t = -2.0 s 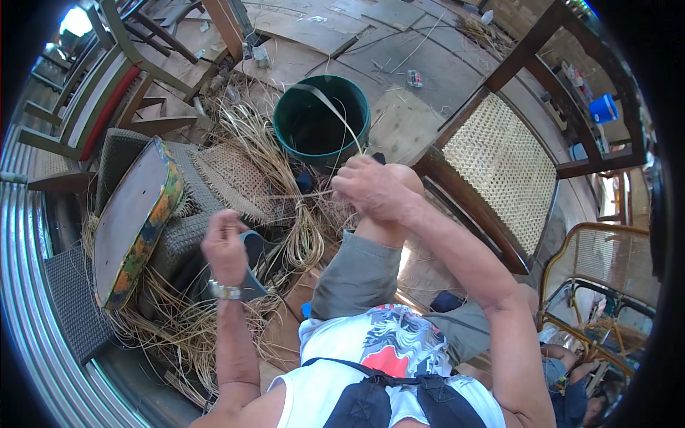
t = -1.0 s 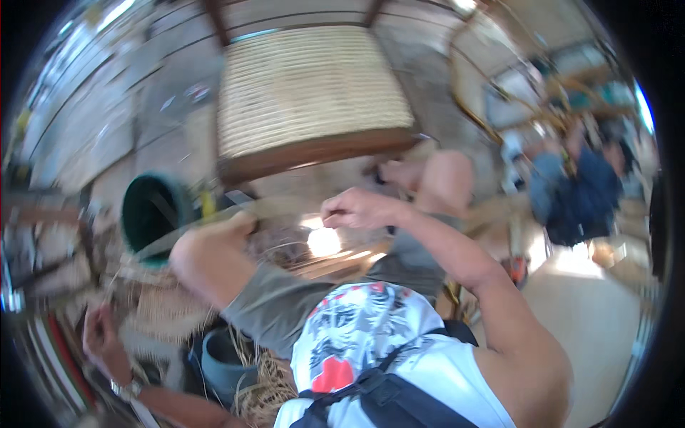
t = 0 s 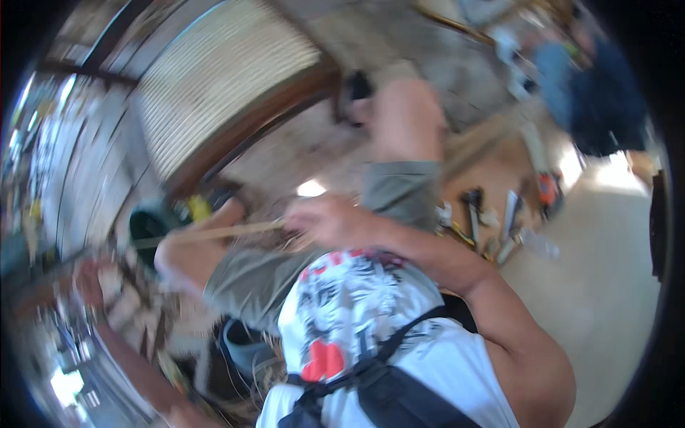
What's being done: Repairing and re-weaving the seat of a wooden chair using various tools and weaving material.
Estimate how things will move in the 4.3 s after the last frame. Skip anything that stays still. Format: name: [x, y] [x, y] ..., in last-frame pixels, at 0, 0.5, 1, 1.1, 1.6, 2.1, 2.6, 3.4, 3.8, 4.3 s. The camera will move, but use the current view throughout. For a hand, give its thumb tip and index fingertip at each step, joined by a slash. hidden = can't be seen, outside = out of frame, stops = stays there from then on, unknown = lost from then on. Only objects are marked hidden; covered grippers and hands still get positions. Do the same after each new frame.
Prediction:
long thin rattan strip: [219, 231] [190, 180] [222, 148] [241, 151] [154, 215] [164, 266] [176, 306] [170, 294] [174, 244] [190, 209]
blue cloth: [209, 266] [209, 266] [209, 266] [210, 266] [214, 265] [176, 323] [174, 338] [160, 313] [159, 344] [110, 336]
left hand: [91, 268]/[92, 264] [174, 312]/[166, 309] [234, 256]/[230, 254] [243, 233]/[235, 230] [235, 246]/[227, 250] [197, 306]/[189, 322] [183, 322]/[186, 296] [164, 317]/[155, 300] [161, 361]/[158, 339] [109, 347]/[103, 319]
right hand: [292, 228]/[292, 226] [281, 196]/[278, 195] [315, 181]/[320, 184] [351, 192]/[355, 196] [174, 214]/[184, 215] unknown

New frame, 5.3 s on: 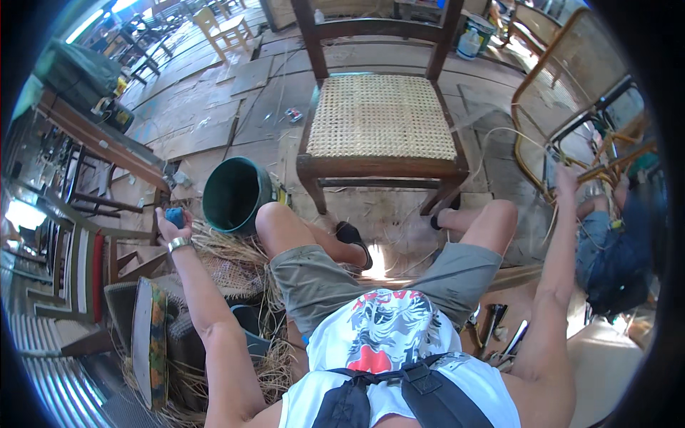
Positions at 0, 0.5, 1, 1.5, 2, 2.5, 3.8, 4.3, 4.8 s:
long thin rattan strip: [514, 132] [506, 156] [483, 165] [493, 168] [488, 162] [488, 156] [581, 188] [566, 243] [588, 133]
blue cloth: [174, 217] [227, 186] [311, 115] [422, 116] [453, 137] [303, 109] [358, 78] stops
left hand: [165, 203]/[178, 202] [240, 184]/[221, 179] [319, 121]/[306, 101] [417, 115]/[423, 112] [443, 142]/[447, 139] [304, 118]/[302, 105] outside outside outside
right hand: [568, 168]/[566, 175] [515, 183]/[514, 183] [498, 179]/[497, 176] [511, 188]/[510, 184] [509, 183]/[508, 181] [503, 175]/[501, 175] [599, 238]/[596, 242] [569, 278]/[567, 280] [597, 150]/[594, 150]

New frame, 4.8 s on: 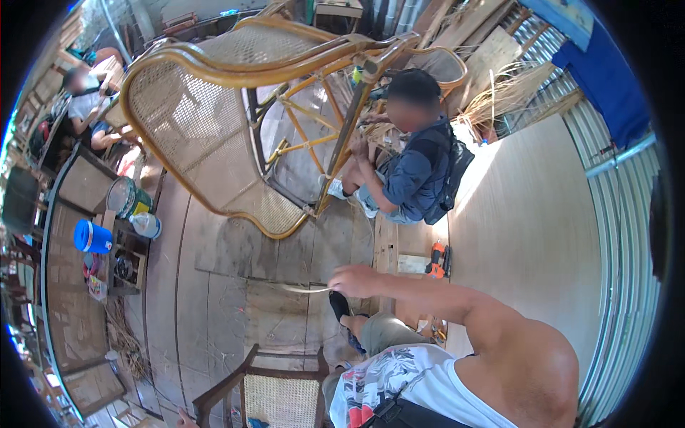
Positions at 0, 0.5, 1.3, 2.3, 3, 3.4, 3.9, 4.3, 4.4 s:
long thin rattan strip: [308, 290] [231, 345] [282, 331] [292, 272] [286, 262] stops
left hand: [180, 416]/[182, 426] [180, 421]/[180, 427] [292, 377]/[292, 389] [318, 360]/[320, 373] [323, 355]/[323, 368] [329, 352]/[328, 364] [334, 347]/[332, 359] stops
right hand: [331, 293]/[328, 291] [256, 322]/[259, 312] [291, 298]/[289, 292] [295, 249]/[292, 249] [291, 247]/[288, 244] [292, 245]/[289, 245] [292, 251]/[289, 247] stops

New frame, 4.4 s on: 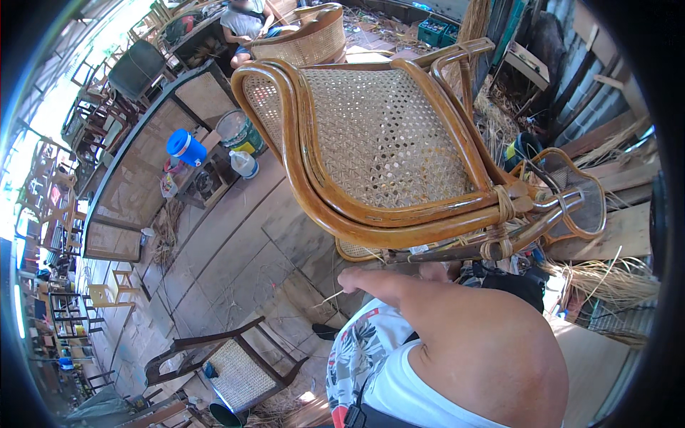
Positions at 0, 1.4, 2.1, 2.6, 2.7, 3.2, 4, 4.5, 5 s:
long thin rattan strip: [330, 299] [332, 301] [319, 311] [356, 309] [355, 308] [302, 335] [314, 348] [292, 367] [284, 377]
left hand: [313, 375]/[305, 379] [358, 424]/[383, 401] [318, 425]/[341, 413] [299, 320]/[295, 305] [289, 322]/[284, 313] [248, 369]/[247, 371] outside/[440, 427] [304, 384]/[307, 381] [291, 400]/[294, 398]
right hand: [345, 292]/[347, 286] [342, 301]/[344, 295] [331, 327]/[337, 326] [297, 320]/[297, 317] [289, 323]/[289, 319] [314, 330]/[316, 324] [232, 208]/[230, 194] [268, 360]/[254, 356] [276, 350]/[275, 348]

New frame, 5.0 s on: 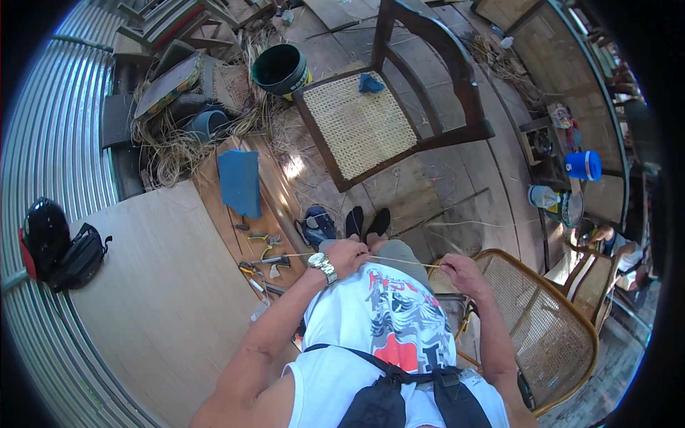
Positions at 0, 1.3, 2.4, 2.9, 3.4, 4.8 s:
long thin rattan strip: [405, 261] [325, 166] hidden hidden hidden [365, 133]
left hand: [368, 257]/[365, 255] [320, 161]/[322, 163] [254, 183]/[256, 187] [287, 155]/[289, 152] [282, 165]/[285, 166] [344, 88]/[345, 87]
right hand: [442, 268]/[443, 265] [330, 176]/[338, 164] [368, 170]/[368, 168] [388, 134]/[390, 133] [391, 132]/[394, 130] [381, 181]/[381, 182]

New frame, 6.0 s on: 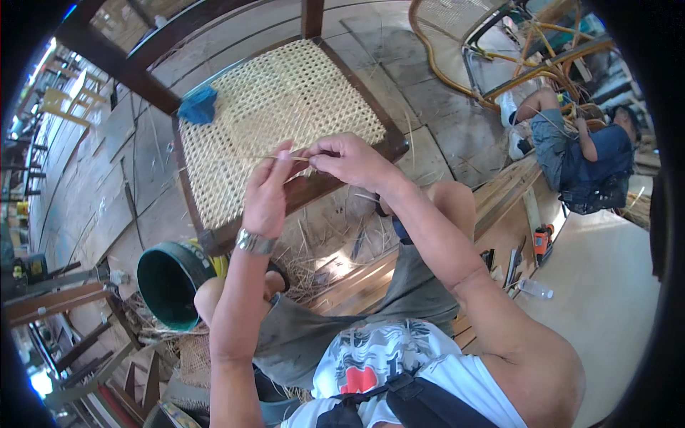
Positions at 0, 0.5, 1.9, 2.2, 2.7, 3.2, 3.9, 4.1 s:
long thin rattan strip: [300, 158] [181, 154] [278, 202] [311, 191] [304, 183] [303, 171] [386, 119] [409, 142]
knife with pale handle: [514, 282] [514, 282] [514, 282] [537, 273] [343, 183] [327, 145] [403, 173] [394, 230]
left hand: [270, 154]/[282, 148] [152, 169]/[162, 160] [272, 240]/[277, 235] [304, 232]/[311, 229] [299, 211]/[305, 211] [297, 208]/[303, 211] [357, 174]/[358, 177] [350, 211]/[352, 213]
right hand: [306, 162]/[303, 164] [497, 150]/[502, 136] [495, 287]/[501, 282] [537, 272]/[538, 266] [350, 191]/[354, 191] [334, 154]/[339, 152] [413, 147]/[381, 154] [400, 208]/[369, 200]

